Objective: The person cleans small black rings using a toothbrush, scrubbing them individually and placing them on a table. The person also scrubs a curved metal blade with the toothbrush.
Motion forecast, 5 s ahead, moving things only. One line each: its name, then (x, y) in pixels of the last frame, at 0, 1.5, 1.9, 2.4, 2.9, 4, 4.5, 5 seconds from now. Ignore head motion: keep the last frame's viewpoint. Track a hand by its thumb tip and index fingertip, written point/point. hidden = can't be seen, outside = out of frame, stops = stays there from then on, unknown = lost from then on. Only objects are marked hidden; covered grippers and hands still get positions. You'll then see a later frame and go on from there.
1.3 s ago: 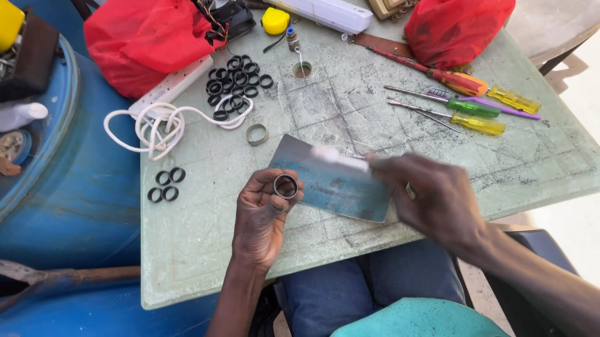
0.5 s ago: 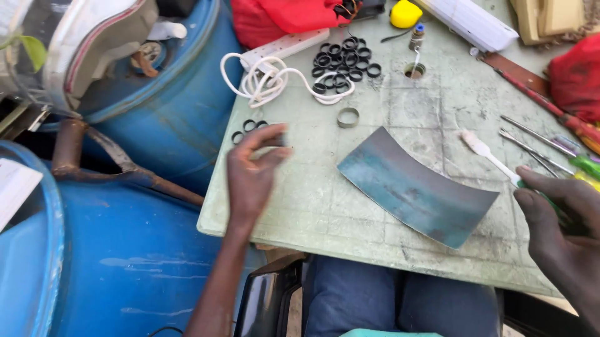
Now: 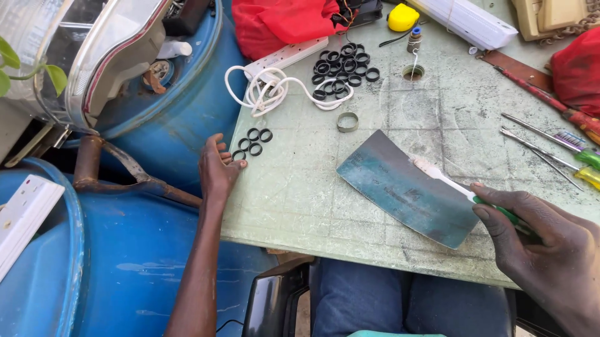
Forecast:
white and green toothbrush: (471, 196) (466, 200) (457, 189) (454, 205) (452, 207) (458, 202) (455, 220) (493, 187)
small black ring: hidden (392, 171) (392, 175) (395, 175) (382, 162) (396, 182) (402, 185) (384, 167)
left hand: (244, 162)/(219, 135) (395, 180)/(403, 156) (387, 182)/(398, 157) (392, 183)/(396, 161) (374, 168)/(391, 152) (393, 187)/(407, 171) (397, 189)/(414, 176) (371, 168)/(391, 165)
right hand: (480, 207)/(479, 192) (473, 201)/(460, 196) (462, 195)/(454, 184) (461, 208)/(451, 203) (461, 219)/(455, 198) (474, 212)/(461, 194) (468, 223)/(441, 245) (470, 217)/(471, 196)

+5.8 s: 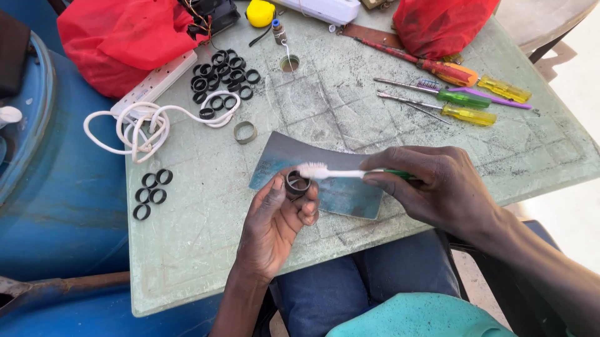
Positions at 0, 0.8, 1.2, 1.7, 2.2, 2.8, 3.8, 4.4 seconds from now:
white and green toothbrush: (362, 174) (355, 180) (342, 192) (383, 143) (359, 169) (364, 179) (346, 188) (353, 176)
small black ring: (297, 183) (297, 181) (300, 181) (291, 178) (298, 182) (282, 186) (280, 187) (290, 180)
left hand: (280, 181)/(305, 173) (282, 186)/(302, 168) (292, 195)/(306, 171) (278, 187)/(295, 167) (307, 191)/(298, 155) (289, 193)/(284, 177) (275, 175)/(276, 185) (287, 190)/(287, 161)
right hand: (368, 181)/(364, 171) (358, 190)/(353, 177) (349, 200)/(341, 184) (388, 149)/(388, 140) (367, 174)/(360, 169) (369, 177)/(384, 205) (354, 193)/(347, 184) (372, 175)/(352, 170)

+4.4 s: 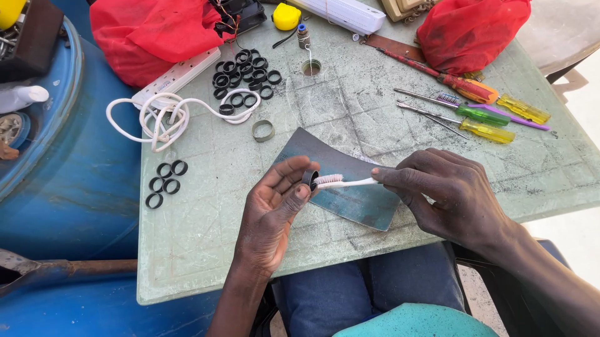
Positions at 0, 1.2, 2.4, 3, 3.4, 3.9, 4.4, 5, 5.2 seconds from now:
white and green toothbrush: (373, 181) (387, 160) (359, 195) (359, 197) (360, 200) (367, 200) (376, 183) (388, 163) (389, 166)
small black ring: (310, 180) (309, 181) (301, 180) (294, 178) (294, 175) (158, 219) (164, 202) stops
small black ring: hidden hidden hidden hidden hidden hidden hidden (256, 84) (290, 145)
left hand: (308, 189)/(307, 161) (308, 192)/(306, 171) (297, 192)/(296, 170) (287, 188)/(293, 167) (293, 189)/(290, 163) (166, 227)/(146, 208) (229, 128)/(228, 113) (268, 94)/(262, 90) (286, 149)/(289, 129)
right hand: (392, 181)/(373, 175) (397, 168)/(389, 155) (368, 205)/(358, 197) (370, 205)/(363, 196) (367, 207)/(362, 212) (377, 210)/(374, 200) (384, 191)/(378, 183) (396, 171)/(389, 160) (392, 169)/(389, 157)

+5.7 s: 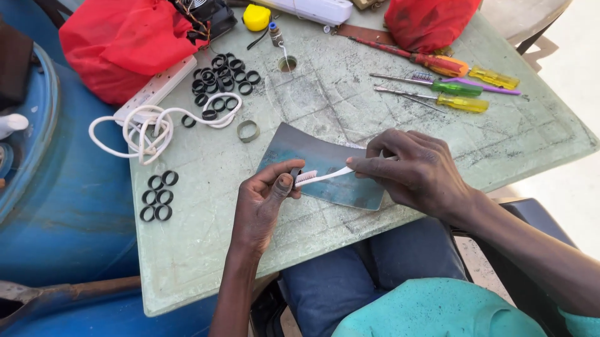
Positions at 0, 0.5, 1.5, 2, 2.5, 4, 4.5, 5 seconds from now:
white and green toothbrush: (349, 169) (349, 182) (369, 177) (362, 176) (352, 183) (361, 185) (362, 188) (364, 175)
small black ring: (295, 176) (297, 180) (291, 180) (304, 180) (301, 181) (282, 178) (276, 186) (287, 182)
left hand: (290, 176)/(303, 165) (301, 188)/(297, 167) (297, 192)/(283, 169) (307, 189)/(298, 166) (304, 188)/(284, 150) (276, 176)/(280, 167) (281, 179)/(288, 178) (292, 185)/(301, 183)
right hand: (365, 162)/(349, 165) (361, 185)/(354, 180) (384, 168)/(384, 200) (372, 178)/(363, 181) (363, 185)/(351, 178) (369, 186)/(363, 191) (369, 188)/(361, 183) (373, 169)/(366, 167)

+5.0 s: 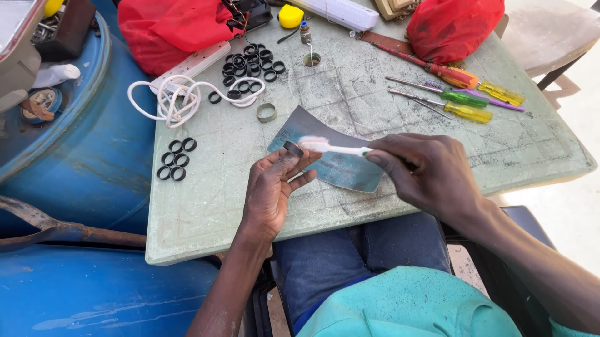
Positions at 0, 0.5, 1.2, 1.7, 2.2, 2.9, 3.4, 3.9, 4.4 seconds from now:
white and green toothbrush: (363, 152) (372, 138) (366, 141) (392, 145) (378, 165) (387, 133) (383, 138) (358, 167) (370, 137)
small black ring: (293, 149) (318, 159) (338, 165) (325, 154) (315, 160) (290, 155) (292, 153) (302, 148) (332, 275)
left hand: (298, 151)/(306, 153) (322, 157)/(326, 172) (349, 174)/(342, 148) (322, 162)/(324, 141) (320, 170)/(316, 148) (305, 160)/(282, 149) (303, 162)/(281, 147) (301, 159)/(303, 132) (264, 138)/(294, 127)
right hand: (371, 146)/(365, 146) (365, 163)/(357, 151) (361, 153)/(348, 163) (399, 149)/(395, 142) (386, 168)/(397, 175) (393, 131)/(390, 139) (389, 133)/(379, 144) (363, 163)/(353, 166) (374, 142)/(369, 146)

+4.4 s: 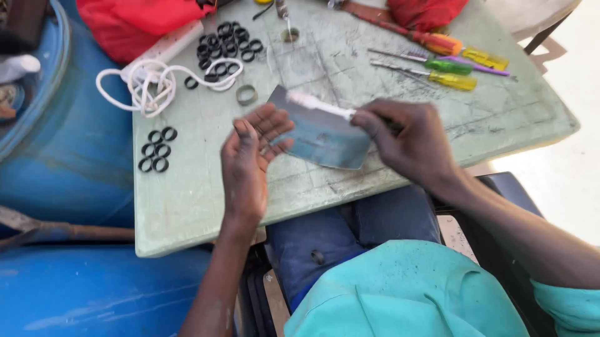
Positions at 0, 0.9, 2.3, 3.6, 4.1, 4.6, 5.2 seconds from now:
white and green toothbrush: (349, 114) (365, 94) (324, 160) (375, 181) (378, 174) (394, 150) (349, 102)
small black ring: (318, 256) hidden (268, 174) (143, 183) (148, 178) stops
small black ring: hidden hidden hidden hidden hidden (210, 83) (255, 159)
left hand: (238, 122)/(270, 109) (345, 234)/(362, 227) (271, 183)/(271, 162) (151, 185)/(122, 174) (210, 77)/(206, 65) (220, 84)/(215, 66) (286, 193)/(284, 157)
right hand: (352, 118)/(349, 123) (367, 97)/(364, 106) (334, 165)/(324, 154) (386, 178)/(373, 200) (387, 174)/(382, 198) (404, 153)/(394, 174) (356, 99)/(350, 107)

